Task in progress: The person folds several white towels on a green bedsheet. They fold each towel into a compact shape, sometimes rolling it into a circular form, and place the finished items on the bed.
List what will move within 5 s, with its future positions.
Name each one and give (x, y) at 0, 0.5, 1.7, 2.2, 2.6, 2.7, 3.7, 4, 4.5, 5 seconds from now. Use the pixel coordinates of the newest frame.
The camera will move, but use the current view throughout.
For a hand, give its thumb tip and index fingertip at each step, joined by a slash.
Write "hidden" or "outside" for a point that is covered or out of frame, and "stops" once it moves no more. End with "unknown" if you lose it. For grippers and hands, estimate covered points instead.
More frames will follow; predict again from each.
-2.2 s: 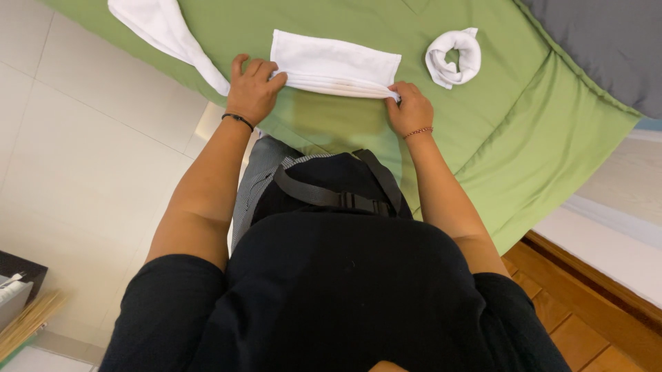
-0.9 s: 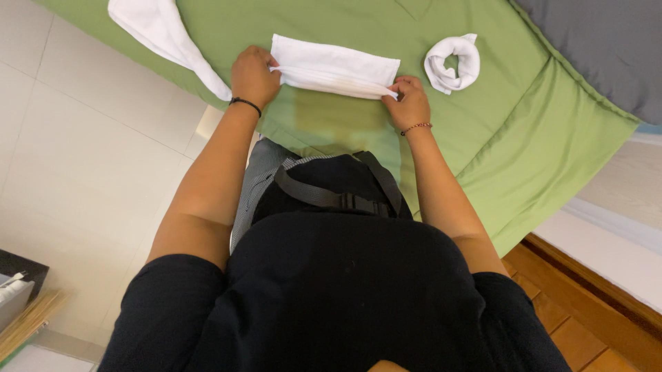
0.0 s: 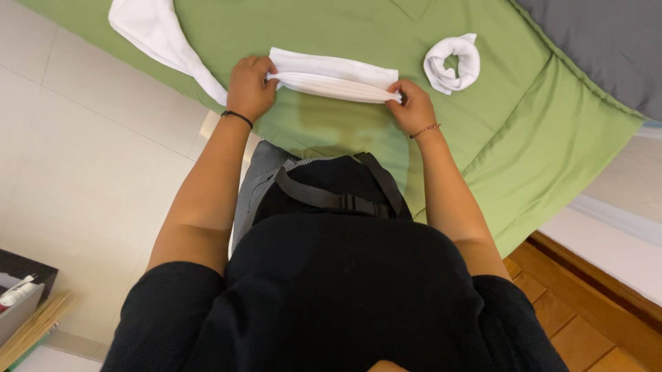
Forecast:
white towel: (333, 77) (335, 80) (336, 81) (321, 77) (321, 78) (321, 78) (335, 90) (338, 90) (341, 82) (333, 82)
left hand: (275, 82)/(272, 74) (275, 84)/(279, 71) (282, 69)/(279, 63) (282, 70)/(280, 64) (281, 72)/(281, 64) (281, 72)/(281, 64) (327, 98)/(331, 85) (328, 84)/(330, 83) (334, 69)/(347, 56) (324, 69)/(342, 55)
right hand: (387, 102)/(391, 91) (393, 101)/(390, 87) (380, 100)/(389, 83) (340, 86)/(344, 77) (336, 85)/(340, 68) (336, 87)/(340, 72) (335, 95)/(339, 85) (337, 100)/(345, 91) (342, 97)/(352, 88) (309, 93)/(327, 74)

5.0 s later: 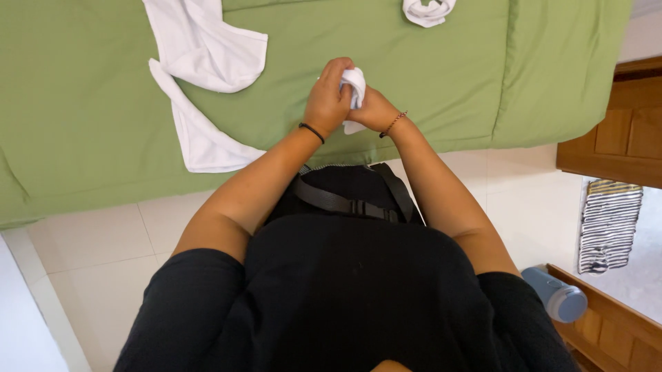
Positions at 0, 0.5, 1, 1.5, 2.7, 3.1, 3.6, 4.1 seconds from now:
white towel: (354, 89) (360, 114) (381, 130) (490, 25) outside outside outside outside
white towel rolled into a ring: (428, 9) (428, 9) (428, 9) (428, 9) hidden outside (434, 3) (424, 7)
left hand: (343, 84)/(349, 64) (343, 117)/(361, 88) (351, 121)/(359, 100) (421, 63)/(421, 39) (413, 24)/(396, 31) (418, 16)/(408, 20) (412, 23)/(402, 28) (418, 19)/(396, 30)
right hand: (341, 112)/(342, 88) (355, 126)/(356, 118) (369, 110)/(368, 116) (400, 97)/(397, 92) outside (433, 3)/outside (438, 25)/outside (450, 37)/outside

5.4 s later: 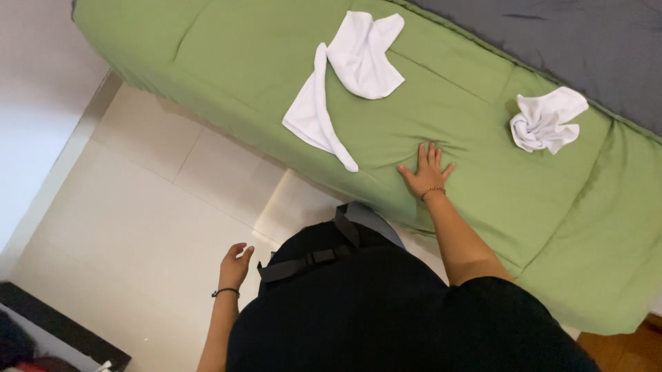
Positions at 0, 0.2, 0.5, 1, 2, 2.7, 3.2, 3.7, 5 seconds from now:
white towel: (364, 56) (364, 56) (364, 56) (361, 57) (306, 82) (290, 153) (262, 23) (297, 59) (290, 39)
white towel: (313, 116) (313, 116) (313, 116) (307, 118) (238, 45) stops
left hand: (253, 248)/(244, 245) (259, 226)/(250, 221) (268, 161)/(258, 156) (304, 109)/(295, 97) (282, 110)/(293, 104) (260, 114)/(271, 112) outside (251, 64)/(264, 62) (249, 82)/(250, 85)
right hand: (398, 169)/(423, 144) (403, 154)/(422, 136) (406, 100)/(412, 95) (377, 99)/(383, 104) (307, 130)/(307, 131) (346, 214)/(336, 209) (347, 106)/(345, 99) (302, 132)/(300, 135) (316, 38)/(316, 45)

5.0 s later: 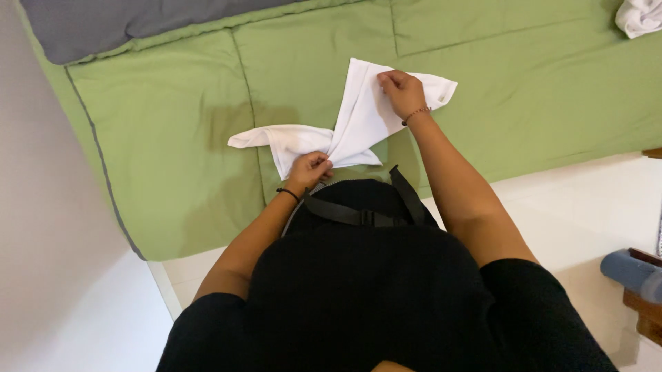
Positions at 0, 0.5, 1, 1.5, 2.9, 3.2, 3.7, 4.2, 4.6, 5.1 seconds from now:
white towel: (372, 107) (380, 106) (368, 133) (362, 131) (366, 123) (365, 123) (364, 122) (362, 119) (363, 121) (362, 114)
left hand: (330, 162)/(330, 163) (319, 162)/(320, 158) (306, 172)/(301, 172) (301, 170)/(299, 172) (317, 157)/(319, 154) (316, 160)/(321, 156) (327, 162)/(322, 154) (319, 147)/(317, 147) (328, 155)/(330, 146) (324, 137)/(323, 137)
right hand: (380, 79)/(378, 82) (436, 107)/(442, 104) (418, 120)/(426, 118) (379, 100)/(382, 96) (400, 135)/(400, 133) (401, 134)/(399, 132) (397, 132)/(399, 130) (401, 123)/(396, 121) (397, 132)/(397, 127) (394, 111)/(396, 113)

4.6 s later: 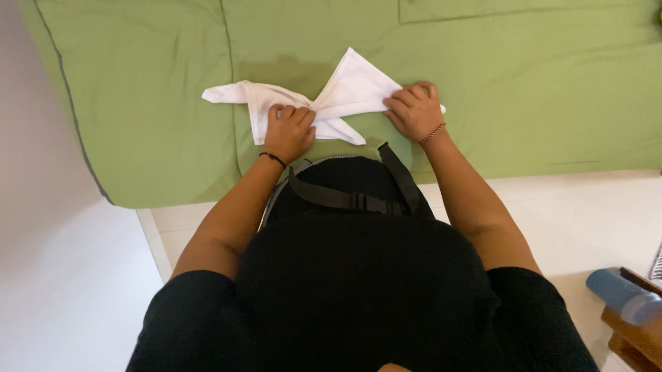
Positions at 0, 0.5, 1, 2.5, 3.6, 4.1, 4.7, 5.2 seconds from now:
white towel: (352, 91) (354, 84) (355, 85) (357, 68) (356, 58) stops
left hand: (311, 123)/(312, 114) (310, 103)/(308, 102) (324, 114)/(321, 102) (328, 90)/(330, 81) (325, 66)/(322, 59) (316, 75)/(310, 78) (330, 98)/(322, 91) (349, 105)/(359, 82)
right hand: (387, 109)/(387, 103) (390, 85)/(392, 87) (389, 99)/(386, 93) (387, 75)/(385, 72) (385, 71)/(390, 60) (386, 77)/(393, 81) (381, 114)/(378, 105) (374, 90)/(377, 83)

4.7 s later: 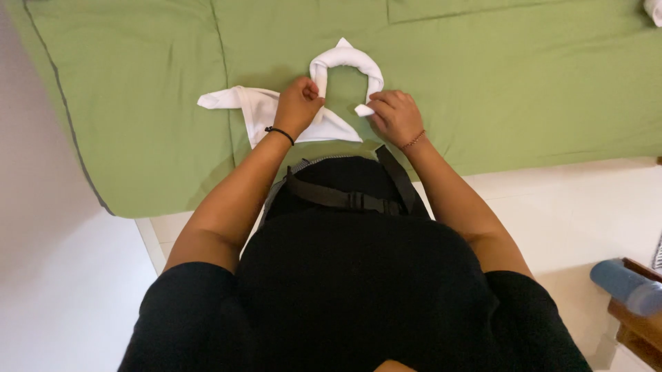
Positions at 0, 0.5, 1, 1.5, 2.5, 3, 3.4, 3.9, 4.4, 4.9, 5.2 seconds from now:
white towel: (345, 60) (349, 62) (347, 59) (353, 59) (352, 59) (350, 57) (350, 55) (354, 66) (349, 50) (327, 27) (329, 27)
left hand: (322, 101)/(314, 95) (341, 107)/(350, 84) (339, 88)/(327, 81) (337, 74)/(337, 75) (339, 79)/(337, 83) (339, 82)/(335, 83) (335, 77)/(333, 84) (349, 68)/(325, 73) (345, 55)/(328, 46) (322, 32)/(307, 37) (323, 35)/(302, 37)
right hand: (373, 114)/(370, 105) (365, 90)/(367, 83) (350, 82)/(353, 79) (347, 94)/(344, 84) (344, 82)/(349, 76) (342, 75)/(352, 77) (337, 74)/(345, 66) (393, 85)/(405, 66) (365, 67)/(365, 55) (346, 47)/(348, 21) (351, 45)/(355, 19)

